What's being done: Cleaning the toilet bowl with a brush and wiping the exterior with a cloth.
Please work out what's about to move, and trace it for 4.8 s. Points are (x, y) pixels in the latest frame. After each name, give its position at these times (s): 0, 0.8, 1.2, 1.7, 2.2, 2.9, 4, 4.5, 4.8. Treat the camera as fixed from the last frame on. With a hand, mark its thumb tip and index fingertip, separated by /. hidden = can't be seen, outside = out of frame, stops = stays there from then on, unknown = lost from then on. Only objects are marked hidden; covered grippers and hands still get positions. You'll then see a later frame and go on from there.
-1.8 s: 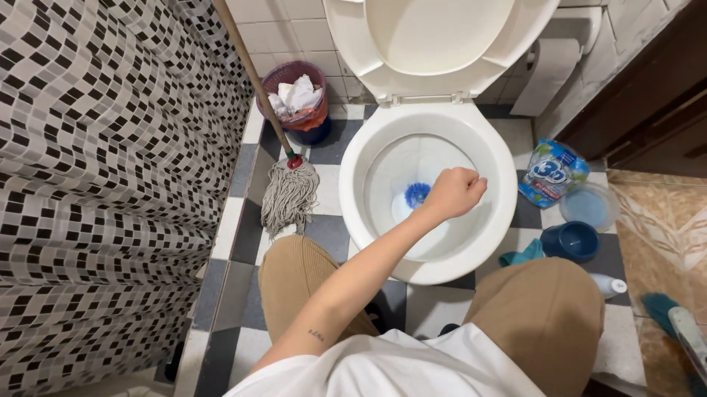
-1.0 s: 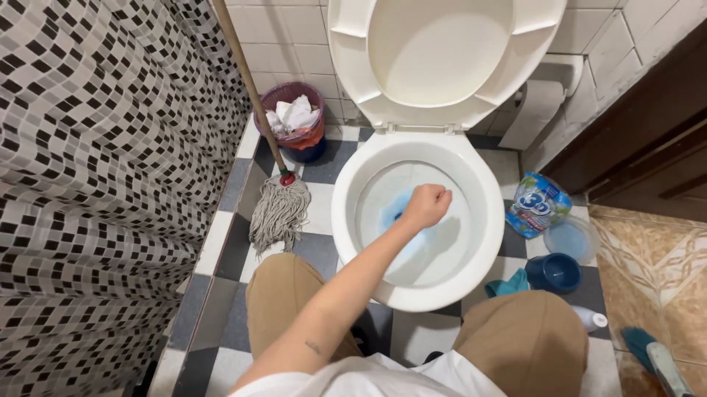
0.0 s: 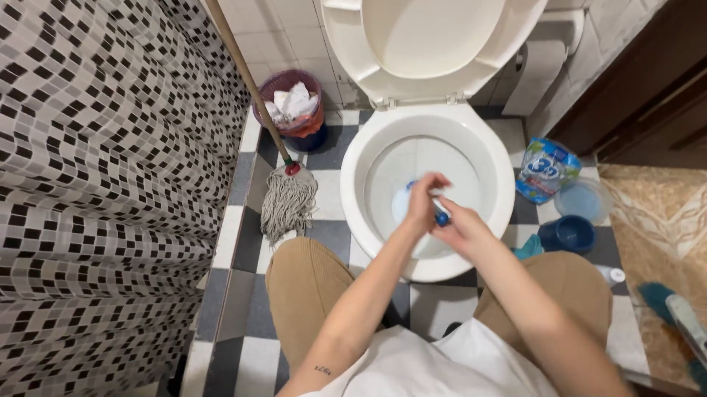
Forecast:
blue toilet brush: (433, 207) (425, 202) (419, 233) (407, 201) (466, 233) (405, 180) (423, 183) (414, 189) (418, 183)
left hand: (431, 174)/(445, 182) (351, 168)/(352, 153) (343, 167)/(347, 153) (340, 164)/(344, 150) (341, 165)/(344, 152) (339, 164)/(343, 151) (335, 159)/(343, 150) (332, 157)/(344, 152) (331, 154)/(344, 150)
right hand: (434, 197)/(435, 204) (443, 208)/(446, 210) (442, 256)/(443, 257) (427, 235)/(424, 245) (518, 215)/(523, 231) (451, 158)/(453, 164) (440, 183)/(438, 186) (426, 190)/(427, 198) (431, 186)/(430, 192)

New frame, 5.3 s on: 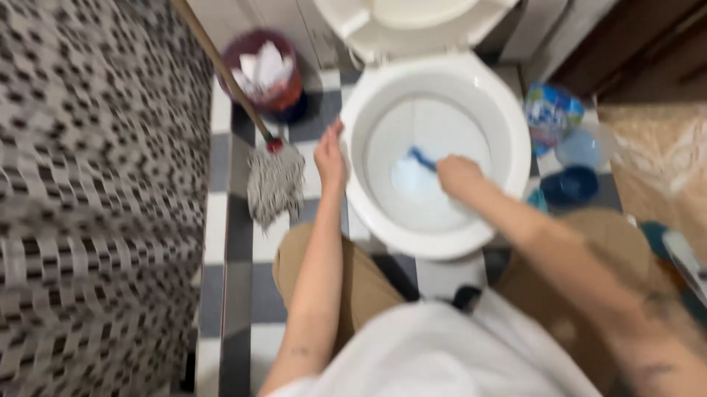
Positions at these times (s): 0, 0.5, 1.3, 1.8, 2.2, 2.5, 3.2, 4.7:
blue toilet brush: (429, 164) (467, 96) (426, 165) (438, 175) (426, 165) (429, 166) (441, 198) (431, 168)
left hand: (329, 132)/(340, 125) (325, 132)/(339, 124) (323, 138)/(342, 127) (323, 137)/(340, 127) (325, 136)/(340, 127) (322, 141)/(339, 131) (315, 143)/(335, 130) (283, 152)/(313, 131)
right hand: (448, 170)/(447, 177) (518, 68)/(531, 74) (451, 150)/(455, 157) (464, 183)/(466, 187) (437, 187)/(438, 191) (446, 165)/(447, 171) (468, 175)/(465, 182) (450, 173)/(449, 174)

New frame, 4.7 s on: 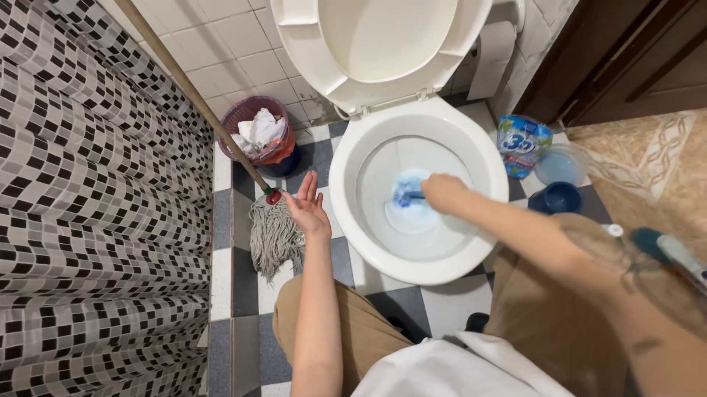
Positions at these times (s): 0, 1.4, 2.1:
blue toilet brush: (418, 195) (452, 154) (568, 125)
left hand: (281, 194)/(307, 173) (386, 166)/(376, 136) (446, 167)/(437, 138)
right hand: (436, 197)/(435, 199) (469, 136)/(475, 135) (644, 98)/(635, 107)

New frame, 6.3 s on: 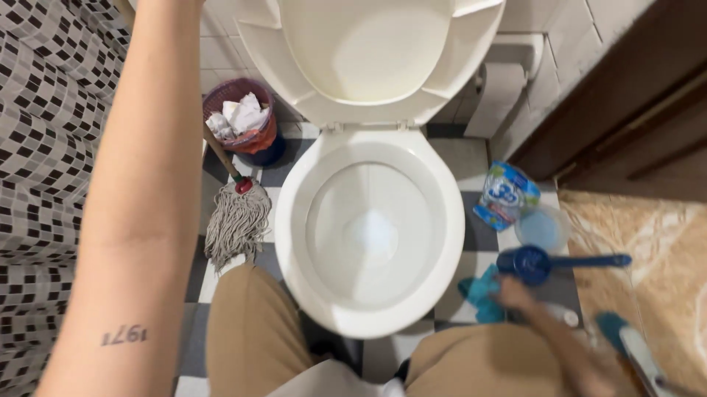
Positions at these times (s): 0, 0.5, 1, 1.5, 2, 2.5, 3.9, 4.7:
teal cleaning cloth: (484, 293) (486, 269) (365, 133) (365, 138) (317, 159) (353, 302) (372, 335) (380, 163)
right hand: (483, 291)/(489, 276) (497, 268)/(503, 259) (379, 151)/(368, 129) (349, 148)/(347, 132) (301, 179)/(293, 172) (355, 329)/(330, 324) (397, 299)/(386, 286) (382, 160)/(394, 151)

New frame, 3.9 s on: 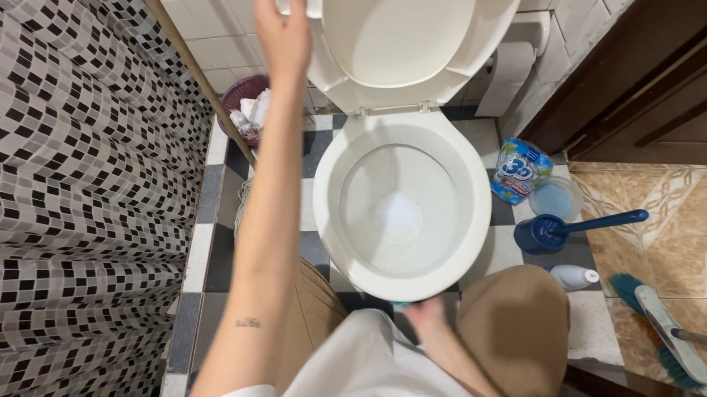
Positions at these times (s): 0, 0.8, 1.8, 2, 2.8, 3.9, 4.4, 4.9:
teal cleaning cloth: (402, 305) (399, 145) (515, 255) (560, 249) (549, 255) (436, 186) (434, 57) (484, 17)
white toilet seat and lid: (400, 29) (400, 29) outside (404, 14) (401, 201) stops
left hand: outside (259, 165)/(254, 144) outside outside (361, 290)/(369, 268) (375, 227)/(377, 216) (379, 226)/(383, 223) (382, 227)/(382, 224)
right hand: (422, 270)/(411, 260) (401, 142)/(411, 133) (527, 263)/(515, 240) (571, 259)/(570, 235) (563, 255)/(565, 232) (452, 193)/(435, 178) (414, 70)/(417, 82) (510, 9)/outside

